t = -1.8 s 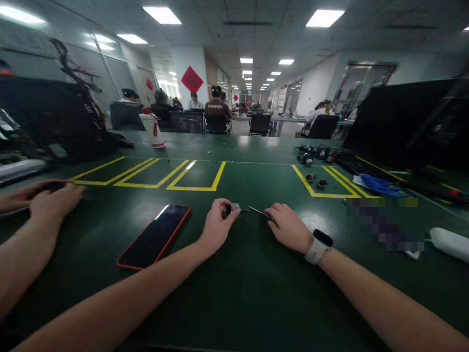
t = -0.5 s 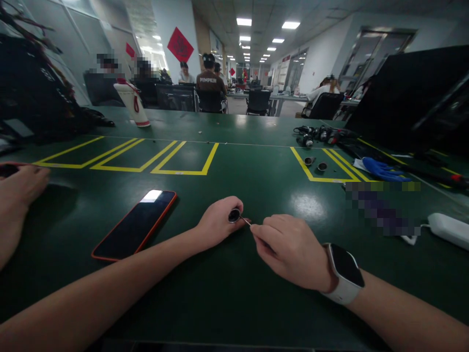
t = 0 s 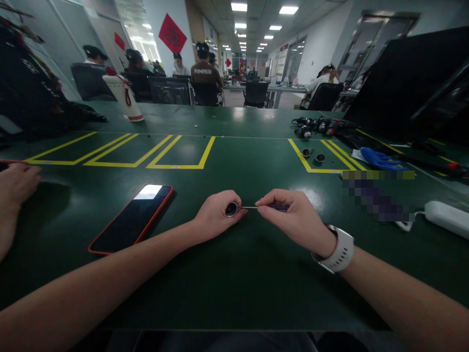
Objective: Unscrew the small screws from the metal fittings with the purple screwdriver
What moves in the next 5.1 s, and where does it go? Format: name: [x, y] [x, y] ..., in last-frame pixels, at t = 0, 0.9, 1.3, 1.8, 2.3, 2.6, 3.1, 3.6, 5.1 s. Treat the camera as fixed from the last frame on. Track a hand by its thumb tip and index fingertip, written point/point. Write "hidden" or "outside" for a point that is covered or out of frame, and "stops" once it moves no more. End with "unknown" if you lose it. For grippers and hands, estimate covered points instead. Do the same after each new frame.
round metal fitting: [232, 209] [233, 205] [234, 206] [235, 210] [234, 211] [236, 201] [255, 175] stops
purple screwdriver: [265, 207] [263, 213] [262, 216] [269, 203] [265, 214] [269, 196] [278, 176] stops
left hand: [244, 211]/[237, 212] [241, 209]/[240, 205] [245, 209]/[241, 208] [244, 212]/[239, 211] [242, 212]/[238, 213] [247, 202]/[241, 203] [260, 176]/[258, 177] [262, 175]/[258, 176] [259, 173]/[255, 176]
right hand: [258, 209]/[255, 212] [253, 217]/[251, 214] [257, 220]/[250, 218] [264, 199]/[260, 204] [259, 214]/[256, 220] [264, 192]/[261, 195] [270, 175]/[273, 181] [273, 175]/[272, 180] [270, 176]/[269, 181]

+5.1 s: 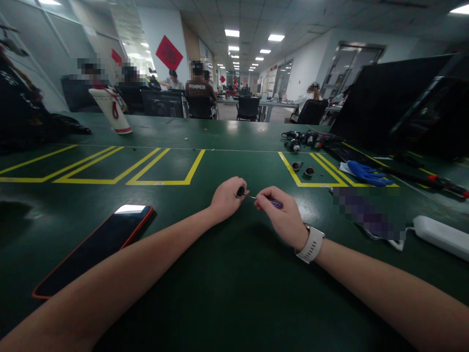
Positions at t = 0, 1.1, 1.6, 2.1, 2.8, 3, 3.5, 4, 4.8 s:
left hand: [247, 191]/[244, 194] [248, 190]/[242, 191] [248, 190]/[242, 193] [245, 191]/[243, 194] [245, 192]/[243, 194] [247, 191]/[242, 193] [246, 190]/[241, 193] [248, 188]/[241, 190] [248, 192]/[243, 184]
right hand: [257, 197]/[256, 203] [265, 188]/[262, 193] [264, 188]/[261, 194] [255, 200]/[252, 204] [257, 195]/[255, 200] [261, 191]/[260, 194] [259, 192]/[257, 194] [262, 188]/[261, 192] [256, 196]/[253, 200]

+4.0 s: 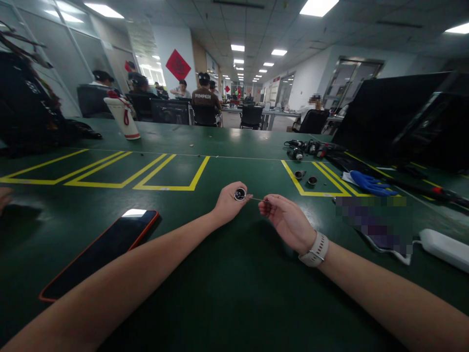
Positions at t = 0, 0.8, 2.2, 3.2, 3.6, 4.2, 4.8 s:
left hand: [252, 196]/[245, 198] [253, 199]/[248, 192] [239, 184]/[242, 183] [243, 189]/[246, 187] [245, 196]/[249, 193] [243, 204]/[246, 190] [250, 205]/[247, 194]
right hand: [267, 196]/[266, 200] [261, 204]/[258, 207] [263, 202]/[261, 206] [263, 202]/[264, 213] [262, 203]/[265, 213] [272, 199]/[270, 207] [270, 205]/[266, 210]

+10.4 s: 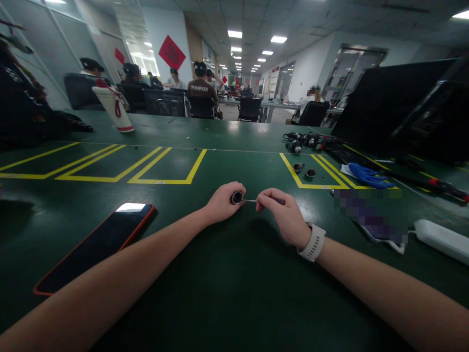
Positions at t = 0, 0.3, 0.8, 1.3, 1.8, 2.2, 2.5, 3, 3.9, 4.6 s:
round metal fitting: [237, 198] [235, 196] [236, 195] [235, 195] [235, 203] [229, 210] hidden hidden [210, 220] [208, 221]
purple screwdriver: [265, 201] [266, 199] [265, 200] [266, 199] [266, 203] [265, 209] [266, 213] [264, 213] [261, 221] [260, 217]
left hand: [244, 202]/[242, 199] [245, 199]/[242, 197] [245, 200]/[242, 198] [244, 198]/[242, 196] [238, 205]/[242, 205] [228, 209]/[235, 211] [234, 212]/[235, 217] [230, 211]/[232, 214] [213, 224]/[221, 208] [212, 225]/[219, 208]
right hand: [258, 197]/[258, 205] [262, 193]/[260, 198] [262, 192]/[261, 197] [264, 193]/[262, 198] [260, 198]/[259, 207] [258, 204]/[259, 214] [255, 209]/[258, 219] [254, 209]/[258, 218] [252, 207]/[260, 225] [254, 199]/[261, 217]

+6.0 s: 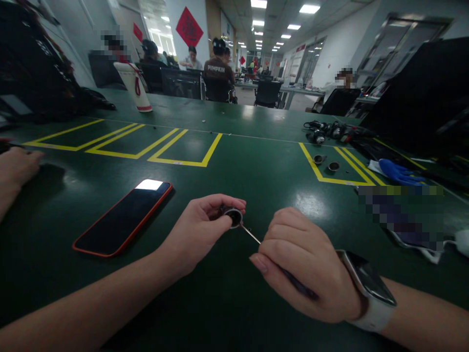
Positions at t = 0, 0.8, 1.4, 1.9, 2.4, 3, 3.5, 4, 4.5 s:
round metal fitting: [232, 218] [229, 208] [228, 205] [234, 211] [233, 216] [233, 216] [216, 194] [195, 168] [197, 170]
purple screwdriver: [276, 257] [279, 221] [281, 213] [278, 235] [274, 250] [271, 255] [287, 221] [242, 195] [240, 191]
left hand: [239, 218]/[246, 207] [236, 208]/[241, 198] [233, 207]/[237, 195] [241, 213]/[245, 199] [238, 210]/[249, 205] [239, 209]/[247, 204] [224, 193]/[226, 181] [194, 171]/[192, 158] [195, 173]/[194, 160]
right hand: [257, 259]/[262, 275] [266, 206]/[276, 229] [275, 189]/[281, 212] [273, 239]/[269, 250] [264, 257]/[263, 265] [258, 262]/[262, 268] [282, 212]/[281, 232] [234, 179]/[239, 198] [226, 185]/[236, 202]

